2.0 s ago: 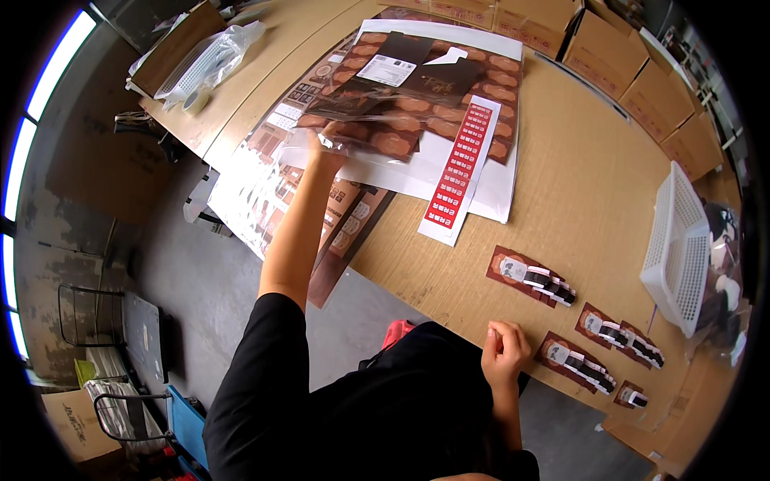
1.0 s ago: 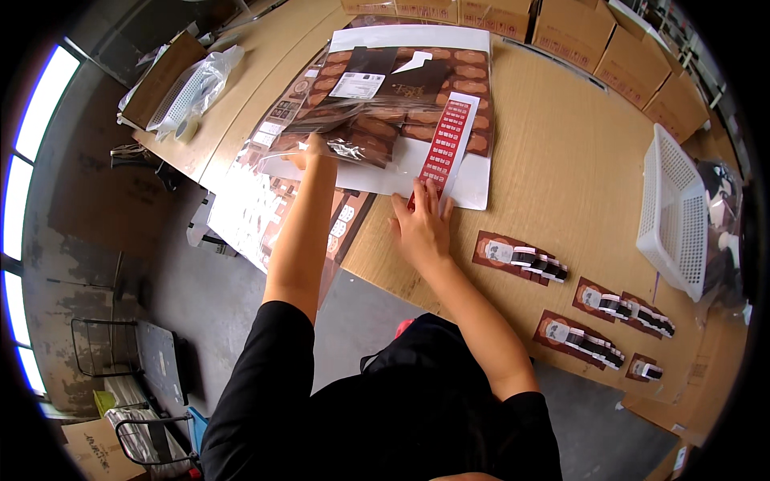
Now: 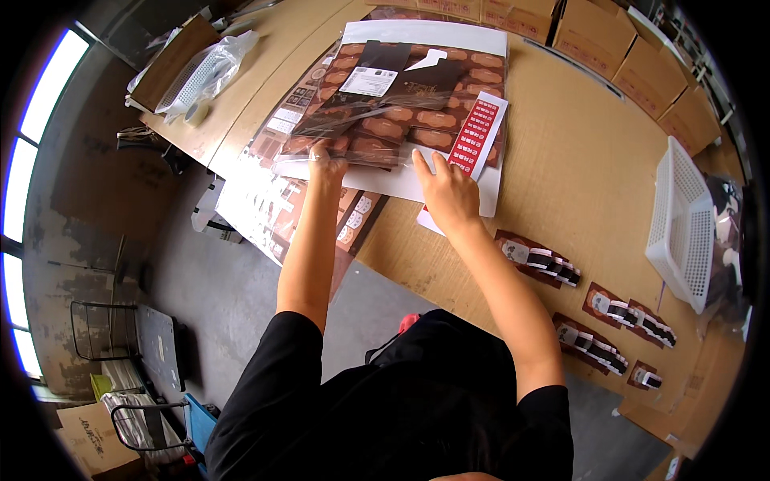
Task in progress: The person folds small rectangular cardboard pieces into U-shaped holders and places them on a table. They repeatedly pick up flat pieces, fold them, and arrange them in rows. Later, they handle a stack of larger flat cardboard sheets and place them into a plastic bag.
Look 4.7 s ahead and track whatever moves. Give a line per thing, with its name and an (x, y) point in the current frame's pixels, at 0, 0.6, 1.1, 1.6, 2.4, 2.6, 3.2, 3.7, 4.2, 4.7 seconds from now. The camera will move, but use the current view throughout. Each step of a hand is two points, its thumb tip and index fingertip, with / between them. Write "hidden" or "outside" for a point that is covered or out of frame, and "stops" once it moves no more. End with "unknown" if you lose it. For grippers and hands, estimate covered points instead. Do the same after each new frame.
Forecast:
clear plastic bag of printed sheets: (407, 106) (410, 112) (398, 119) (397, 120) (393, 122) (390, 111) (376, 101) (370, 105) (370, 112) (353, 115)
stack of brown perforated card sheets: (355, 138) (359, 158) (365, 160) (366, 161) (339, 192) (332, 178) (314, 155) (306, 152) (312, 173) (299, 183)
left hand: (328, 131)/(331, 124) (341, 157)/(340, 147) (333, 172)/(341, 162) (348, 174)/(350, 167) (333, 199)/(327, 187) (319, 174)/(318, 163) (299, 155)/(298, 146) (300, 157)/(297, 144) (311, 181)/(303, 174) (299, 195)/(291, 186)
right hand: (435, 178)/(423, 154) (396, 155)/(380, 138) (343, 192)/(323, 187) (327, 195)/(311, 187) (336, 181)/(318, 165) (377, 174)/(358, 153) (410, 158)/(396, 130) (360, 157)/(317, 150) (343, 153)/(332, 148) (337, 158)/(332, 155)

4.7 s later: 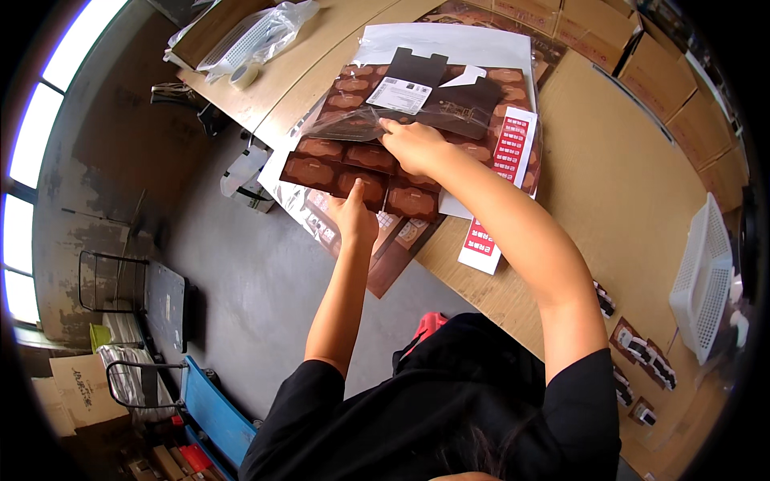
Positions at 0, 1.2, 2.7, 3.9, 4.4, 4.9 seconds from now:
left hand: (363, 181)/(355, 170) (350, 167)/(344, 162) (340, 167)/(340, 166) (341, 159)/(341, 164) (340, 166)/(334, 166) (338, 168)/(335, 169)
right hand: (408, 149)/(401, 145) (412, 162)/(402, 142) (431, 155)/(431, 137) (425, 163)/(426, 139) (426, 161)/(423, 136) unknown

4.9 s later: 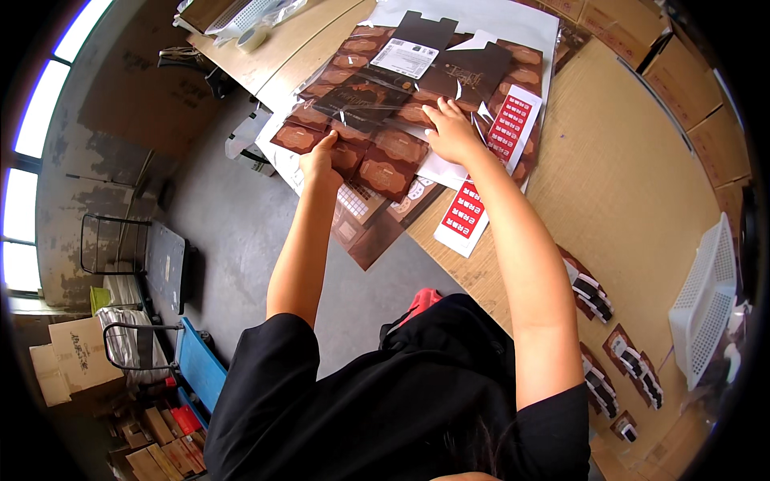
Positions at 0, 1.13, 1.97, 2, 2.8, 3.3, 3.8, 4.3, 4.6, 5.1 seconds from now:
clear plastic bag of printed sheets: hidden (435, 82) (426, 80) (425, 80) (425, 81) (422, 77) (430, 74) (444, 69) stops
stack of brown perforated card sheets: (355, 144) (358, 147) (353, 154) (353, 154) (357, 176) (371, 177) (365, 178) (344, 157) (347, 150) (349, 147)
left hand: (335, 133)/(332, 134) (323, 133)/(320, 133) (324, 140)/(316, 137) (325, 141)/(316, 138) (323, 165)/(316, 164) (337, 166)/(329, 166) (332, 167)/(327, 169) (310, 147)/(309, 149) (306, 138)/(309, 138) (315, 137)/(315, 136)

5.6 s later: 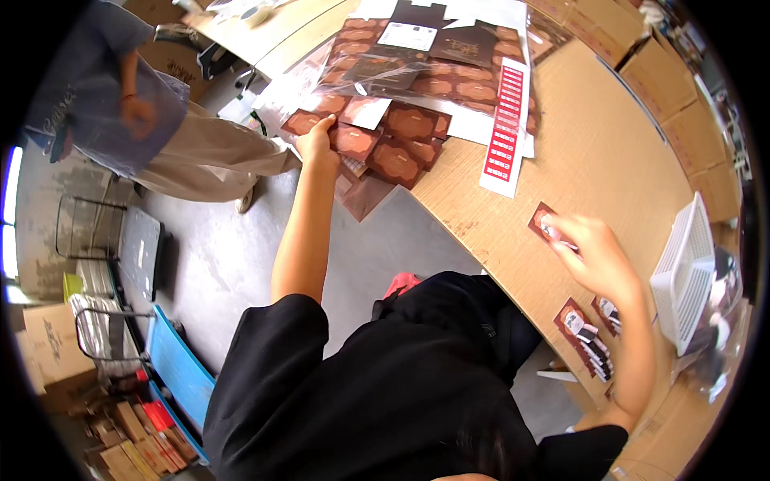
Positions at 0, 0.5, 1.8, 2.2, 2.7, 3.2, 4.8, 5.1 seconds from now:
stack of brown perforated card sheets: (365, 130) (377, 141) (377, 104) (452, 93) (425, 95) (476, 126) (488, 135) (492, 135)
bunch of small brown cards: hidden hidden hidden (525, 134) (557, 155) (513, 145) (532, 167) (530, 164)
left hand: (337, 115)/(329, 116) (352, 125)/(344, 126) (356, 91)/(355, 90) (429, 76)/(428, 79) (420, 88)/(416, 90) (474, 116)/(467, 111) (477, 122)/(471, 119) (482, 125)/(480, 123)
right hand: (562, 245)/(554, 225) (371, 121)/(359, 115) (431, 78)/(424, 77) (515, 128)/(515, 128) (556, 141)/(544, 137) (514, 132)/(517, 127) (528, 156)/(522, 142) (527, 153)/(524, 139)

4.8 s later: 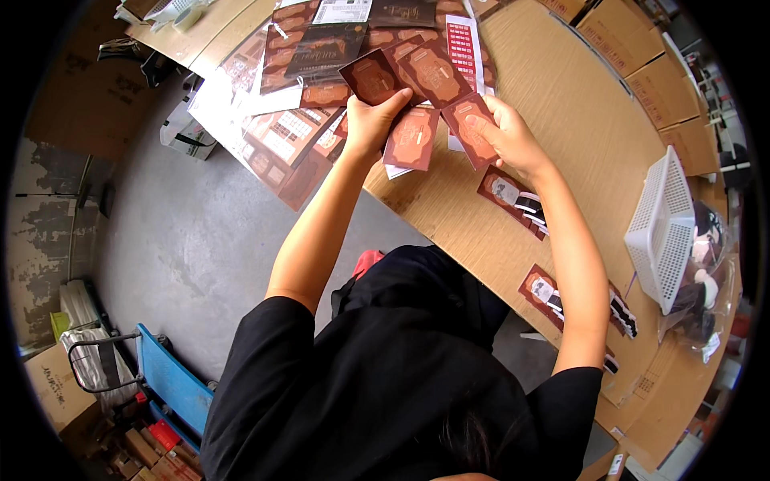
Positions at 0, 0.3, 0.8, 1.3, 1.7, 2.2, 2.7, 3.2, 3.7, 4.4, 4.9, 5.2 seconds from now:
stack of brown perforated card sheets: (421, 102) (426, 102) (423, 108) (421, 120) (442, 124) (458, 142) (472, 156) (456, 188) (431, 115) (379, 122) (400, 160) (400, 164)
bunch of small brown cards: (474, 130) (472, 127) (467, 137) (497, 166) (490, 97) (492, 103) (513, 102) (530, 109) (495, 94) hidden hidden hidden
left hand: (406, 90)/(402, 87) (413, 92)/(413, 90) (425, 100)/(420, 97) (429, 115)/(421, 107) (459, 119)/(451, 111) (481, 135)/(465, 107) (495, 143)/(490, 145) (489, 151)/(483, 149) (444, 61)/(446, 60) (391, 76)/(401, 81) (424, 136)/(420, 120) (412, 134)/(417, 123)
right hand: (468, 119)/(461, 105) (467, 116)/(464, 101) (461, 126)/(457, 112) (493, 162)/(484, 150) (501, 83)/(499, 84) (509, 88)/(502, 88) (524, 95)/(518, 99) (554, 102)/(544, 99) (505, 84)/(513, 81) (410, 138)/(415, 132) (415, 154)/(421, 155) (442, 151)/(446, 153)

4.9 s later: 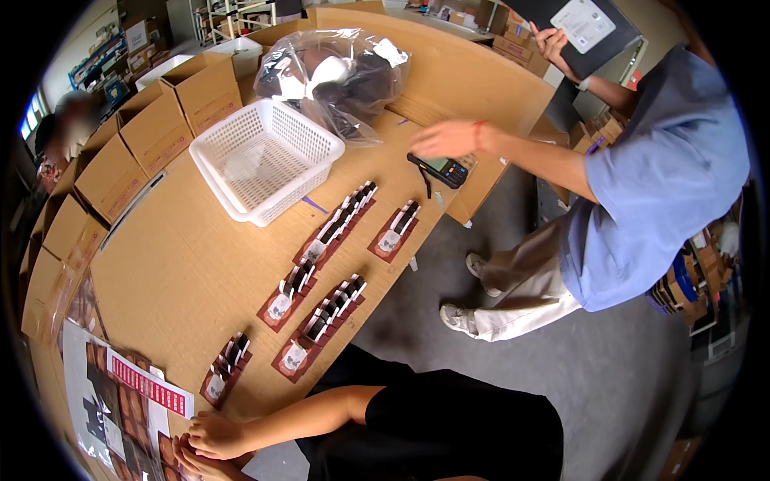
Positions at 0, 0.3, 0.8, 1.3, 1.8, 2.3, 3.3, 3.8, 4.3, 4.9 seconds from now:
stack of brown perforated card sheets: (207, 455) (209, 458) hidden hidden hidden hidden hidden (207, 433) (211, 433) (210, 416)
left hand: (189, 435)/(180, 430) (187, 444)/(182, 434) (194, 445)/(186, 432) (213, 445)/(203, 433) (210, 442)/(199, 430) (223, 455)/(207, 441) (196, 447)/(177, 438) (210, 434)/(196, 432) (208, 427)/(204, 418) (200, 422)/(213, 408)
right hand: (200, 447)/(200, 442) (194, 431)/(195, 428) (198, 438)/(195, 432) (200, 440)/(190, 424) (200, 441)/(190, 426) (200, 443)/(191, 428) (215, 472)/(219, 461) (204, 426)/(200, 418) (209, 435)/(199, 408) (206, 412)/(207, 397)

